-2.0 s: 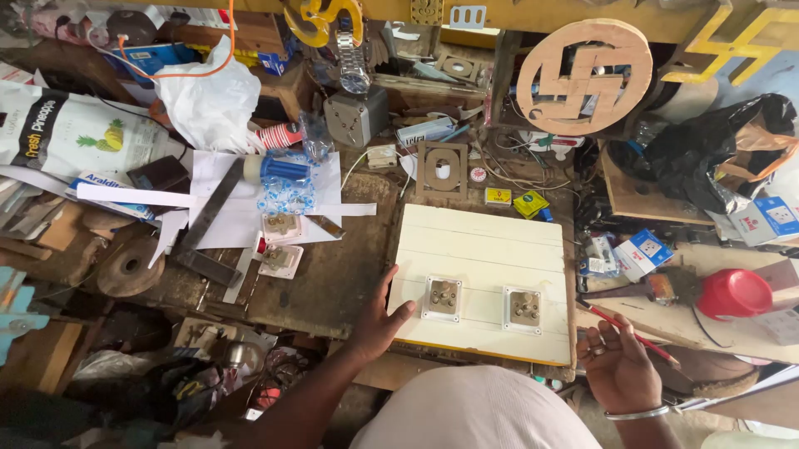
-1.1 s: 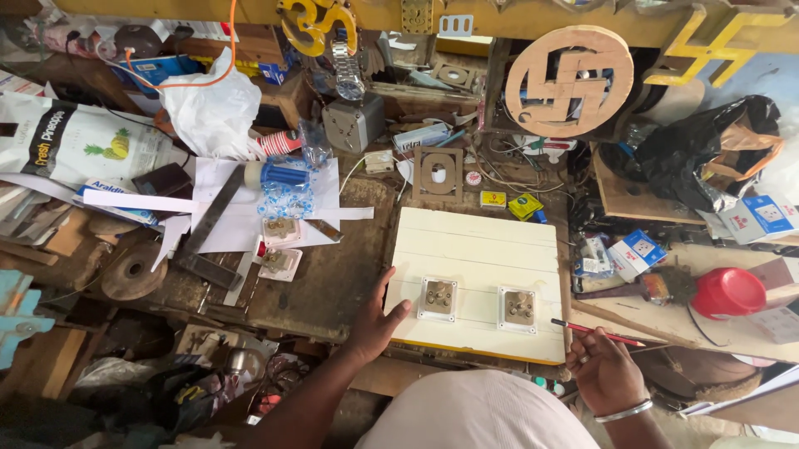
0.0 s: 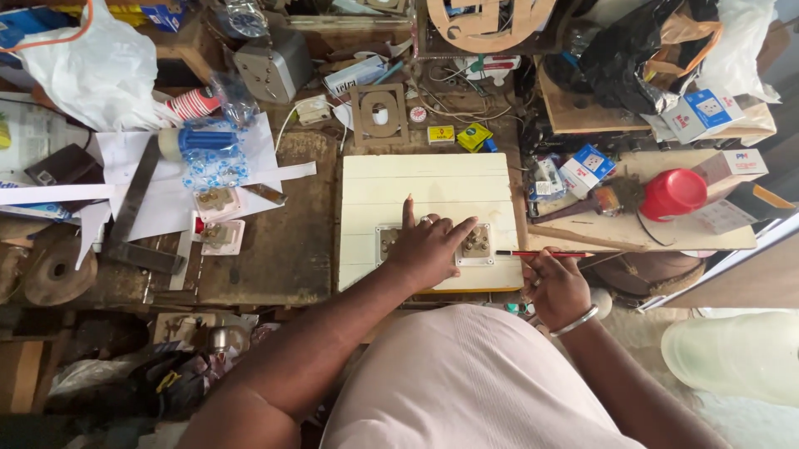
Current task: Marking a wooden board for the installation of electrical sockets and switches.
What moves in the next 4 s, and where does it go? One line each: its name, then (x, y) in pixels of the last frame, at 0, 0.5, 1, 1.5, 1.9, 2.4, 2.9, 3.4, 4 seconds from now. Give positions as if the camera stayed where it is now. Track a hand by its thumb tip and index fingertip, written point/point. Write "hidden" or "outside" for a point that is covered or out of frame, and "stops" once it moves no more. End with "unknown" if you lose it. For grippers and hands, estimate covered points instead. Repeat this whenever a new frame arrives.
red pencil with black end: (543, 253) (542, 250) (543, 255) (543, 253) (545, 251) (544, 250) (556, 233) (385, 181) (308, 264)
white square electrical socket: (390, 243) (390, 243) (390, 243) (390, 243) (390, 243) (390, 243) (390, 243) (390, 243) (371, 261)
left hand: (457, 276)/(473, 218) (461, 275)/(471, 215) (463, 281)/(473, 221) (463, 283)/(473, 221) (465, 280)/(476, 219) (464, 278)/(474, 215) (452, 256)/(449, 205) (340, 294)/(330, 274) (408, 306)/(412, 278)
right hand: (544, 252)/(545, 251) (543, 249)/(541, 248) (537, 255)/(538, 257) (538, 253)/(536, 254) (536, 254)/(541, 252) (538, 248)/(540, 245) (554, 234)/(554, 233) (388, 190)/(382, 171) (315, 266)/(296, 258)

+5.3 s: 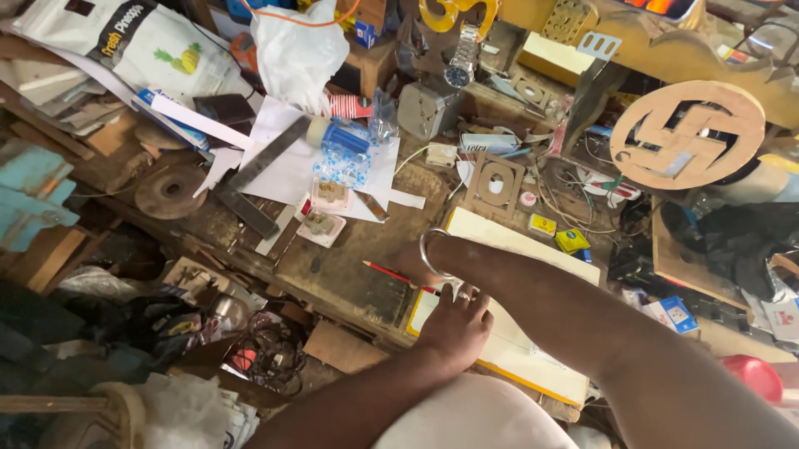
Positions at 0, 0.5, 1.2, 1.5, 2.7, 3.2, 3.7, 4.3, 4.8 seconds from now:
white square electrical socket: (457, 292) (461, 294) (469, 303) stops
left hand: (478, 330)/(477, 313) (480, 335)/(478, 317) (498, 366)/(494, 355) (500, 365)/(495, 355) (508, 362)/(508, 349) (492, 337)/(493, 322) (482, 330)/(480, 313) (481, 329)/(479, 315) (495, 342)/(496, 324)
right hand: (415, 281)/(395, 270) (415, 277)/(395, 265) (418, 283)/(398, 272) (416, 284)/(392, 272) (412, 298)/(393, 283) (412, 297)/(397, 285) (412, 299)/(393, 281) (414, 294)/(394, 279) (414, 292)/(399, 280)

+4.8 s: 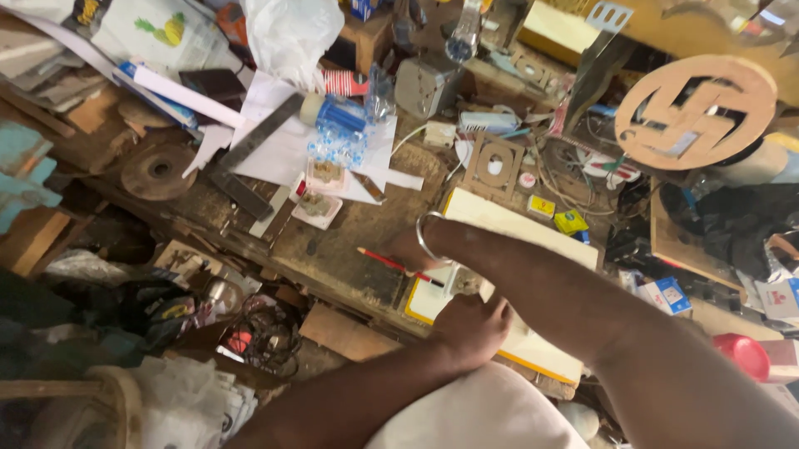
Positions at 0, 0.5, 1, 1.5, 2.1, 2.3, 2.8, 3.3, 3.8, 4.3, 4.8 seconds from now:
red pencil with black end: (401, 267) (399, 264) (399, 241) (668, 296) (621, 355) (611, 352) (609, 352) (607, 353) (607, 356) (608, 357) (649, 368)
left hand: (491, 324)/(493, 306) (505, 338)/(506, 322) (502, 341)/(502, 328) (417, 245)/(409, 236) (479, 227)/(474, 213) (554, 275)/(556, 250) (551, 346)/(579, 298) (544, 348)/(578, 300) (542, 345)/(576, 299) (548, 340)/(579, 290) (425, 232)/(410, 208)
right hand: (409, 275)/(394, 263) (410, 269)/(393, 260) (404, 253)/(394, 239) (667, 303)/(674, 295) (613, 351)/(618, 354) (605, 349)/(607, 351) (604, 349)/(604, 348) (604, 347)/(606, 350) (603, 351)/(606, 352) (605, 353)/(607, 354) (642, 366)/(647, 365)

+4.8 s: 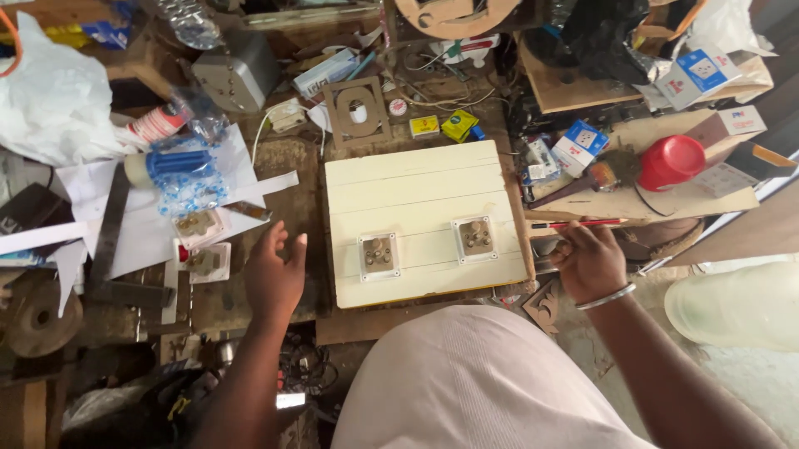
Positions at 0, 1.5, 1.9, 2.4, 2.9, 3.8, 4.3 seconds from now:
red pencil with black end: (579, 223) (619, 229) (638, 236) (621, 226) (558, 161) (558, 164) (600, 167)
blue-printed clear plastic packet: (539, 161) (539, 161) (539, 161) (539, 161) (539, 161) (533, 157) (556, 150)
left hand: (303, 238)/(280, 224) (172, 235)/(163, 233) (178, 217)/(163, 213) (191, 208)/(181, 205) (208, 260)/(197, 257) (223, 277)/(213, 272) (264, 248)/(254, 237)
right hand: (572, 226)/(577, 222) (616, 234)/(620, 229) (623, 233)/(628, 230) (610, 240)/(654, 201) (557, 184)/(546, 148) (558, 174)/(552, 164) (586, 163)/(584, 166)

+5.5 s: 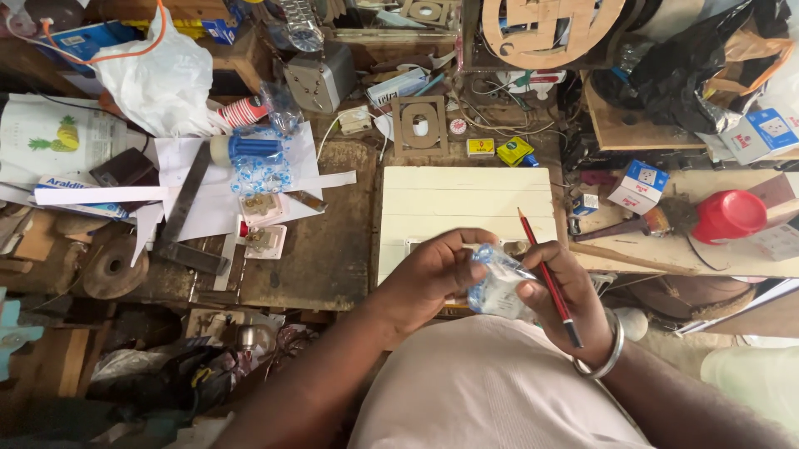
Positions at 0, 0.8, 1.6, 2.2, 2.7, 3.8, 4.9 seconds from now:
red pencil with black end: (549, 277) (539, 272) (578, 268) (535, 293) (543, 285) (552, 288) (525, 294)
blue-printed clear plastic packet: (502, 284) (512, 275) (511, 289) (501, 295) (505, 298) (502, 301) (494, 292)
left hand: (490, 261)/(494, 248) (494, 263)/(485, 272) (492, 270)/(493, 276) (510, 285)/(480, 306) (495, 291)/(480, 308) (480, 290)/(463, 298) (486, 300)/(475, 303)
right hand: (523, 287)/(526, 273) (494, 311)/(518, 241) (537, 268)/(529, 257) (492, 310)/(506, 285) (504, 302)/(518, 274) (511, 289)/(528, 278) (510, 291)/(512, 280)

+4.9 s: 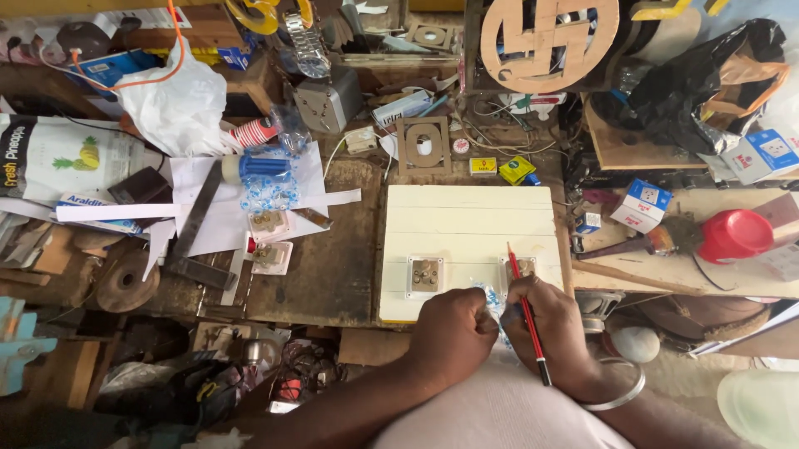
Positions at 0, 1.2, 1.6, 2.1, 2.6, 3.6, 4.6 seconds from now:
red pencil with black end: (528, 314) (524, 292) (523, 300) (533, 288) (533, 290) (526, 289) (517, 291)
blue-printed clear plastic packet: (496, 312) (494, 308) (490, 306) (493, 298) (486, 284) (483, 277) (482, 278)
left hand: (489, 319)/(477, 322) (485, 309)/(469, 311) (469, 312)/(461, 307) (482, 319)/(471, 317) (458, 302)/(450, 299) (466, 284)/(454, 284) (474, 310)/(474, 302)
right hand: (513, 311)/(515, 300) (504, 312)/(512, 279) (510, 320)/(512, 287) (505, 298)/(516, 278) (512, 308)/(515, 281) (495, 314)/(502, 281) (501, 303)/(504, 282)

